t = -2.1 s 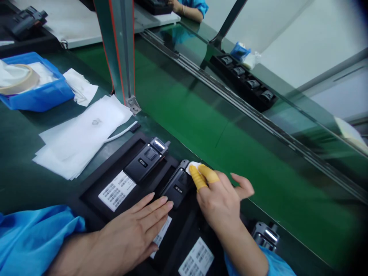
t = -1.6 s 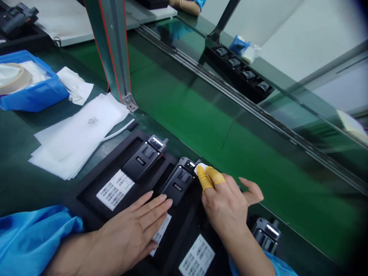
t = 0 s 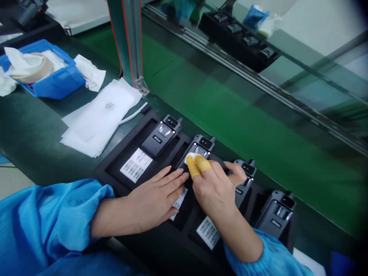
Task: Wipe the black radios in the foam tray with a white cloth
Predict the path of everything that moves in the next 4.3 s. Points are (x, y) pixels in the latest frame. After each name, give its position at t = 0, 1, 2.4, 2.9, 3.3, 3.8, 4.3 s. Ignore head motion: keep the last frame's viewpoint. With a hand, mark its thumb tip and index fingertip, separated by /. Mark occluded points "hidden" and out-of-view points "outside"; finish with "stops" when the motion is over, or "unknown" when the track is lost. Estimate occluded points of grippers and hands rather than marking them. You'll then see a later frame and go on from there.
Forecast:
small white wiping cloth: (191, 158) (221, 173) (164, 123) (175, 129) (166, 122) (172, 128) (164, 118)
left hand: (178, 210)/(186, 187) (160, 190)/(166, 171) (150, 185)/(157, 165) (148, 185)/(158, 164) stops
right hand: (199, 174)/(190, 173) (233, 187)/(228, 189) (176, 131)/(168, 133) (186, 140)/(181, 147) (179, 130)/(172, 137) (183, 136)/(178, 144) (177, 127)/(170, 131)

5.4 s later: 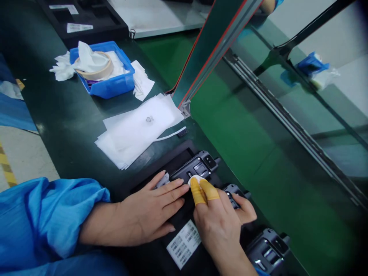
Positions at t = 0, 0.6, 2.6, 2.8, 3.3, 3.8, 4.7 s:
small white wiping cloth: (194, 180) (200, 184) outside outside outside outside outside
left hand: (176, 229)/(187, 202) (174, 226)/(184, 203) outside outside outside outside outside
right hand: (202, 196)/(190, 186) (207, 204)/(197, 200) outside outside outside outside outside

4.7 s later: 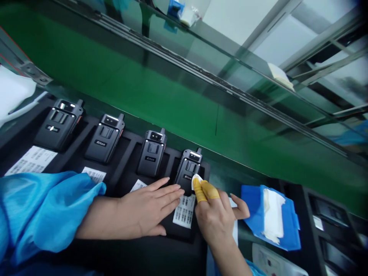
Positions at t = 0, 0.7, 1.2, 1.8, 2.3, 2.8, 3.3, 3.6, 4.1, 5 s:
small white wiping cloth: (196, 180) (149, 140) (151, 134) (151, 135) (168, 141) (155, 134) (175, 145) (173, 150) (148, 162) (172, 141)
left hand: (167, 231)/(182, 201) (141, 220)/(150, 189) (141, 218)/(150, 189) (141, 217)/(150, 188) (140, 217)/(149, 187) (142, 215)/(150, 187) (139, 208)/(151, 188) (136, 207)/(150, 189) (139, 207)/(151, 186) (133, 200)/(148, 189)
right hand: (206, 196)/(197, 197) (162, 149)/(156, 151) (160, 147)/(154, 147) (162, 146)/(155, 148) (176, 154)/(171, 160) (169, 145)/(162, 147) (184, 156)/(177, 157) (183, 161)/(176, 162) (156, 178)/(147, 175) (182, 151)/(177, 158)

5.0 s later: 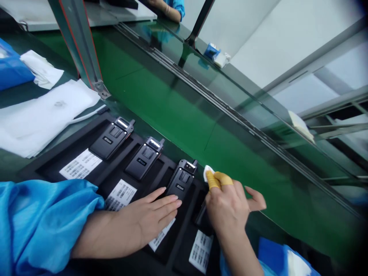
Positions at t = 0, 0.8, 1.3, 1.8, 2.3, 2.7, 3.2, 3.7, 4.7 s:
small white wiping cloth: (208, 172) (150, 145) (163, 149) (172, 149) (158, 147) (170, 148) (155, 143) (174, 152) (158, 166)
left hand: (163, 223)/(177, 214) (122, 218)/(132, 190) (123, 212)/(132, 190) (122, 215)/(134, 191) (122, 210)/(133, 190) (123, 212)/(134, 190) stops
right hand: (218, 186)/(210, 191) (160, 156)/(154, 156) (174, 160)/(167, 165) (182, 162)/(172, 156) (165, 157)/(159, 159) (178, 160)/(172, 162) (164, 152)/(158, 156) (178, 163)/(173, 169) (164, 180)/(159, 181)

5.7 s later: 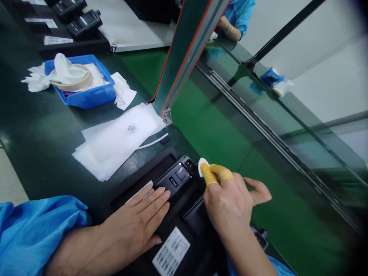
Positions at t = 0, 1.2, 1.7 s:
small white wiping cloth: (202, 166) (215, 176) (213, 186)
right hand: (216, 181)/(205, 180) (229, 191)/(220, 187) (225, 204)/(214, 200)

